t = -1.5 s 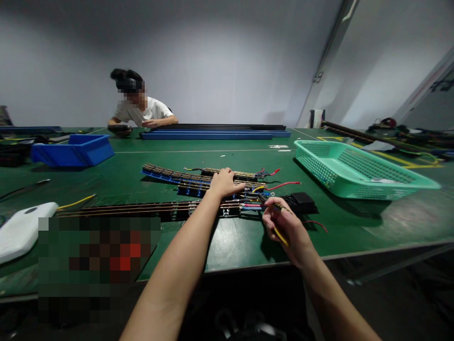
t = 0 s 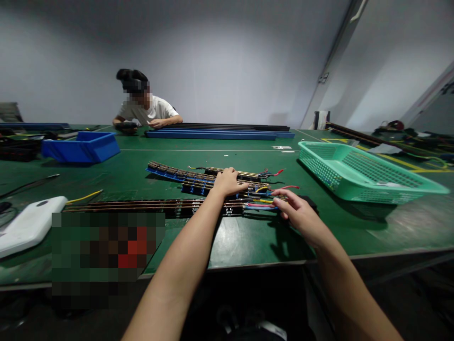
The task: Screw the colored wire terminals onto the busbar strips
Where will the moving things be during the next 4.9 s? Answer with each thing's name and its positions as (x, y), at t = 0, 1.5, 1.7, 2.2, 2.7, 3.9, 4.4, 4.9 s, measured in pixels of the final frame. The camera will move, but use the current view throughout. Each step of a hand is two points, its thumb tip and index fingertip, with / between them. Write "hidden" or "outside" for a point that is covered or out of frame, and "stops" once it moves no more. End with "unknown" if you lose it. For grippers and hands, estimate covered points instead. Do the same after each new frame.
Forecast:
yellow and black needle-nose pliers: (282, 200) (281, 168) (276, 174) (274, 177) (280, 178) (287, 231) (270, 221) (278, 224)
right hand: (275, 197)/(272, 196) (281, 178)/(277, 161) (271, 177)/(269, 166) (268, 165)/(267, 170) (284, 158)/(279, 167) (280, 241)/(280, 214) (268, 240)/(256, 223) (289, 214)/(281, 217)

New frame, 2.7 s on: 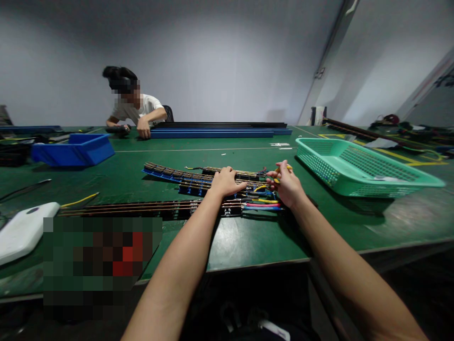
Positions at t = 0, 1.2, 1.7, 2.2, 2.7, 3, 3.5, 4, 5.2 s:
yellow and black needle-nose pliers: (278, 176) (286, 230) (269, 221) (276, 224) (280, 232) (273, 217) (262, 211) (283, 210) (291, 200)
right hand: (282, 156)/(277, 165) (279, 241)/(279, 214) (267, 241)/(255, 223) (287, 214)/(280, 217) (272, 253)/(268, 224) (277, 210)/(261, 202) (253, 235)/(251, 229) (302, 202)/(284, 199) (302, 188)/(287, 187)

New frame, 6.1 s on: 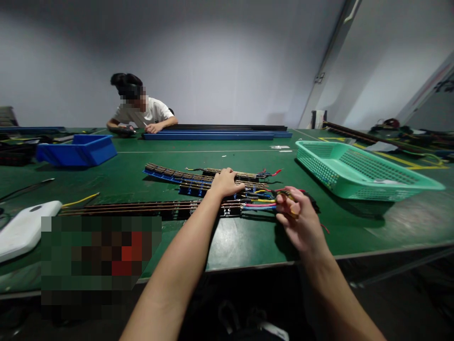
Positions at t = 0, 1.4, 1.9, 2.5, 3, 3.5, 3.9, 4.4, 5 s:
yellow and black needle-nose pliers: (286, 199) (259, 178) (288, 175) (283, 231) (273, 227) (265, 220) (263, 222) (261, 221) (280, 229)
right hand: (290, 190)/(286, 190) (249, 177)/(256, 177) (306, 157)/(294, 167) (277, 253)/(284, 222) (265, 241)/(265, 215) (256, 231)/(259, 217) (250, 235)/(253, 215) (250, 240)/(250, 222) (274, 220)/(273, 218)

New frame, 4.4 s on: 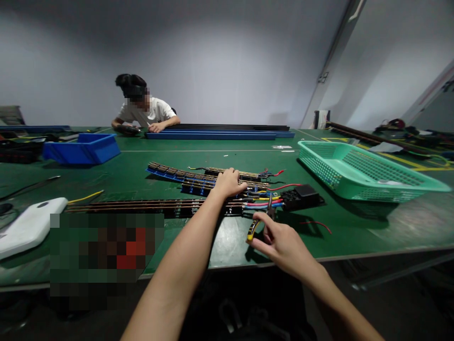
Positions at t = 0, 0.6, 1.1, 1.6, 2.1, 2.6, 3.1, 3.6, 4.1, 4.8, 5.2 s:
yellow and black needle-nose pliers: (262, 220) (281, 228) (279, 220) (266, 213) (278, 220) (289, 198) (280, 204) (297, 177) (282, 168) (278, 171) (282, 165)
right hand: (251, 239)/(251, 220) (275, 219)/(275, 217) (314, 222)/(272, 208) (254, 231)/(255, 222) (284, 218)/(274, 211) (301, 182)/(287, 186) (266, 192)/(265, 192) (295, 171)/(297, 162) (280, 174)/(277, 156) (276, 173)/(273, 161) (277, 160)/(281, 157)

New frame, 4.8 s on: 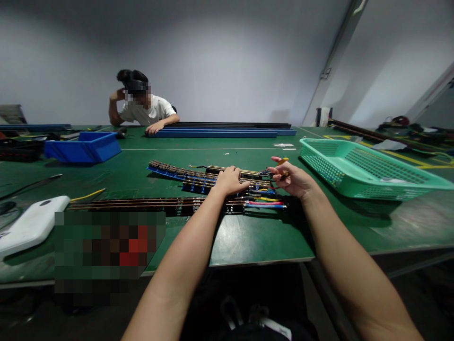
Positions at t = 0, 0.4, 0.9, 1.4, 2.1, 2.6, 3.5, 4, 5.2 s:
yellow and black needle-nose pliers: (279, 169) (284, 163) (288, 162) (277, 167) (281, 184) (285, 201) (275, 225) (267, 225) (271, 219)
right hand: (277, 171)/(275, 159) (279, 158)/(283, 154) (280, 167)/(288, 146) (274, 174)/(272, 157) unknown

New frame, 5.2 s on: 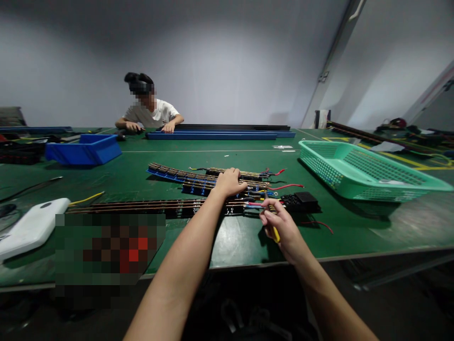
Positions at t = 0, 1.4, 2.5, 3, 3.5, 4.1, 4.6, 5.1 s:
yellow and black needle-nose pliers: (272, 221) (284, 202) (285, 165) (275, 178) (287, 185) (290, 237) (265, 222) (272, 228)
right hand: (264, 211)/(263, 208) (276, 187)/(273, 189) (285, 147)/(281, 159) (269, 165)/(271, 168) (292, 169)/(284, 173) (281, 254)/(283, 225) (263, 238)/(250, 222) (256, 231)/(263, 228)

